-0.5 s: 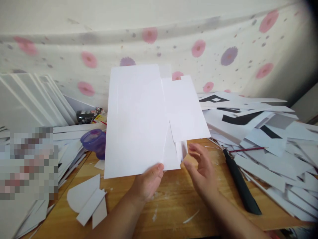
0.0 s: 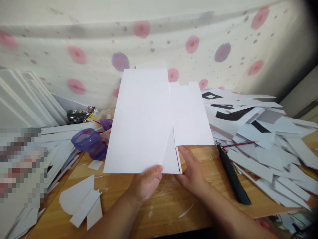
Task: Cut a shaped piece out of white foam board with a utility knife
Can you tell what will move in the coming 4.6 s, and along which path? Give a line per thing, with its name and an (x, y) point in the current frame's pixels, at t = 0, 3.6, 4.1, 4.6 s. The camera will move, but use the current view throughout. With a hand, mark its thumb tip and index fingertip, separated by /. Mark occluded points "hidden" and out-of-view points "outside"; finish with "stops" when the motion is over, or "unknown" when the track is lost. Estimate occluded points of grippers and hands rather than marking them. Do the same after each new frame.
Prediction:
large white foam board: (152, 123) (162, 128) (162, 130) (161, 131)
small angular white foam piece: (172, 158) (178, 168) (181, 149) (179, 148)
left hand: (162, 164)/(168, 153) (167, 178)/(169, 159) (164, 178)/(169, 160) (163, 179)/(169, 154)
right hand: (175, 165)/(175, 144) (176, 155)/(172, 143) (177, 154)/(174, 137) (177, 155)/(171, 143)

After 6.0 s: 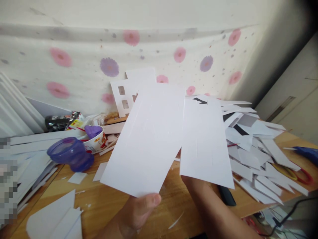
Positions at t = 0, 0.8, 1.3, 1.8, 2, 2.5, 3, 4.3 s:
large white foam board: (164, 138) (144, 133) (130, 130) (135, 134) (135, 157) (132, 156) (145, 162) (145, 169)
black utility knife: (225, 193) (225, 193) (225, 193) (225, 193) (222, 177) (252, 185) hidden (181, 210)
small angular white foam piece: hidden (173, 162) (180, 174) stops

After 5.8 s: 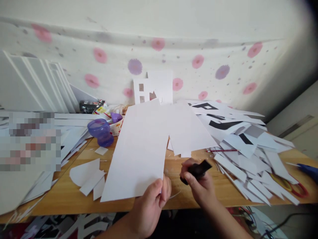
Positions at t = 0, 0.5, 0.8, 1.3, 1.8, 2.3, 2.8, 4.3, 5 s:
large white foam board: (151, 141) (151, 144) (151, 144) (150, 145) (152, 147) (155, 148) (157, 150) (156, 151) (153, 150)
black utility knife: (197, 171) (190, 163) (192, 163) (181, 167) (175, 155) (176, 155) (177, 155) hidden (174, 154)
left hand: (161, 178)/(162, 204) (162, 184)/(164, 206) (164, 185)/(165, 206) (166, 190)/(167, 209) (170, 196)/(170, 216) (170, 201)/(171, 222) (169, 201)/(171, 225) (169, 205)/(172, 224) (169, 202)/(173, 219)
right hand: (183, 173)/(182, 166) (177, 159)/(180, 163) (176, 160)/(180, 166) (171, 172)/(170, 163) (165, 158)/(163, 152) (165, 155)/(164, 152) (166, 156)/(165, 151) unknown

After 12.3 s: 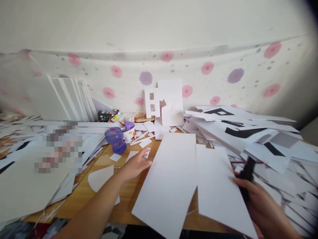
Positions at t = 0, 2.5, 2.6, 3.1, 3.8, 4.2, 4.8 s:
black utility knife: hidden hidden hidden (225, 200) (213, 194) (213, 195) (216, 199)
left hand: (151, 159)/(150, 150) (159, 210)/(164, 198) (160, 214)/(164, 200) (161, 217)/(168, 206) (162, 216)/(170, 206) (162, 216)/(170, 206) (162, 221)/(169, 207)

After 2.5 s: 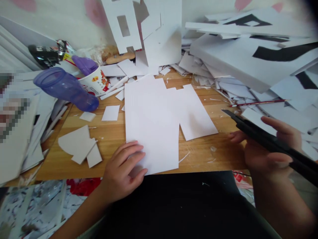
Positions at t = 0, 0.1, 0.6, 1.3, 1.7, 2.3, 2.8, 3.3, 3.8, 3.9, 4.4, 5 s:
black utility knife: hidden hidden (228, 156) (214, 153) (214, 155) (218, 160) (220, 161) (227, 161) (234, 160) (234, 159) (234, 159) (237, 148)
left hand: (143, 166)/(147, 156) (145, 168)/(148, 157) (147, 169)/(154, 160) (148, 168)/(156, 159) (147, 168)/(156, 159) (149, 170)/(155, 159) (143, 166)/(155, 157) (146, 166)/(154, 158) (148, 166)/(154, 157) (148, 166)/(155, 158) (148, 165)/(155, 158) (146, 165)/(157, 154)

